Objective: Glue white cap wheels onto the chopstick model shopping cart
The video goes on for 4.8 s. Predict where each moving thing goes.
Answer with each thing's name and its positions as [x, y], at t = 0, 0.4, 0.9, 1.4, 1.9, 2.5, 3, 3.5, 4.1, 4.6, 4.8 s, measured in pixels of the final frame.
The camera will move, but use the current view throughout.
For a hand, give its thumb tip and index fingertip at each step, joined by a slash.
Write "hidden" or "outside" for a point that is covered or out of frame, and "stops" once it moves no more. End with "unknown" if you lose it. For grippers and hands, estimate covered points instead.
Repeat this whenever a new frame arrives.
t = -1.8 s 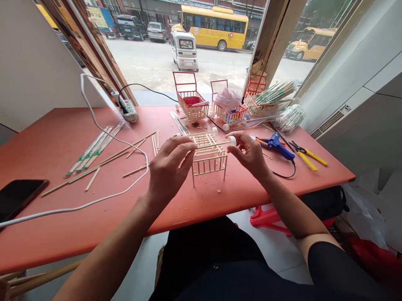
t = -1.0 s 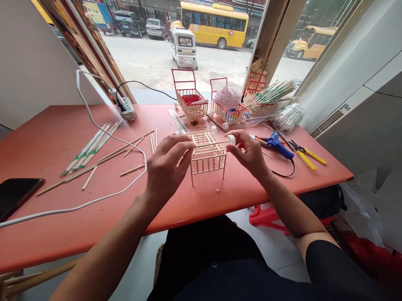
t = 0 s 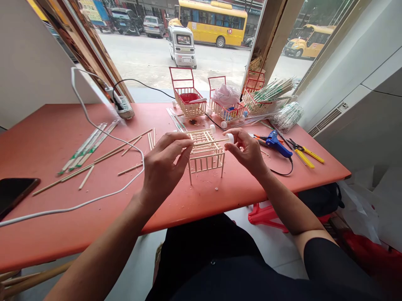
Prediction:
right hand: [220, 145]/[223, 137] [220, 145]/[222, 136] [220, 145]/[222, 137] [221, 146]/[222, 137] [220, 146]/[222, 137] [220, 144]/[222, 137] [221, 142]/[219, 136] [220, 143]/[214, 139] [218, 141]/[212, 140] [217, 141]/[213, 142] [217, 140]/[214, 143]

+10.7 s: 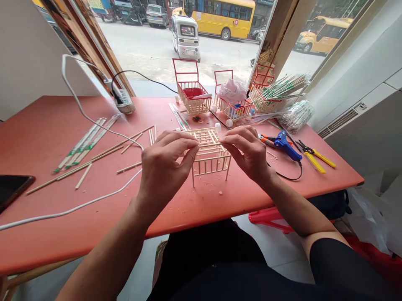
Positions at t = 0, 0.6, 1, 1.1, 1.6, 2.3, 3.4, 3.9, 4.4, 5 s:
right hand: [222, 143]/[219, 145] [222, 143]/[218, 145] [220, 142]/[216, 144] [220, 141]/[216, 144] [220, 142]/[216, 144] [220, 143]/[217, 145] [221, 142]/[217, 144] [220, 144]/[215, 141] [233, 152]/[232, 129] [297, 156]/[300, 148]

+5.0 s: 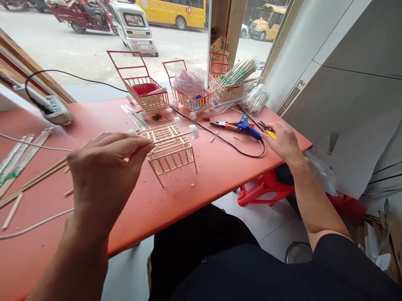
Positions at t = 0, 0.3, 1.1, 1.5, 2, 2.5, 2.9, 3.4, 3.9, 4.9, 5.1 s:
blue hot glue gun: [245, 125] [245, 125] [274, 104] [210, 121] [198, 117] [196, 118] [198, 116] [198, 118] [195, 118] [192, 119] [191, 119]
right hand: [260, 134]/[262, 126] [246, 134]/[248, 124] [271, 108]/[268, 116] [229, 131]/[230, 140] [212, 130]/[223, 139] [213, 130]/[225, 140] [213, 130]/[226, 140] [213, 132]/[227, 140] [214, 131]/[229, 138] stops

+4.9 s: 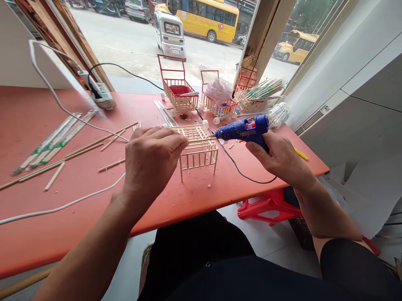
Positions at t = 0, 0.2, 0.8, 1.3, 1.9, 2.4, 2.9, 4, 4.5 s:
blue hot glue gun: [247, 130] [247, 130] [249, 134] [252, 144] [272, 137] [262, 141] [262, 140] [262, 141] [266, 142]
right hand: [243, 142]/[257, 149] [243, 142]/[258, 150] [245, 145]/[256, 151] [248, 154]/[251, 156] [271, 144]/[274, 135] [264, 146]/[270, 131] [264, 146]/[269, 146] [262, 146]/[267, 140] [219, 149]/[218, 131]

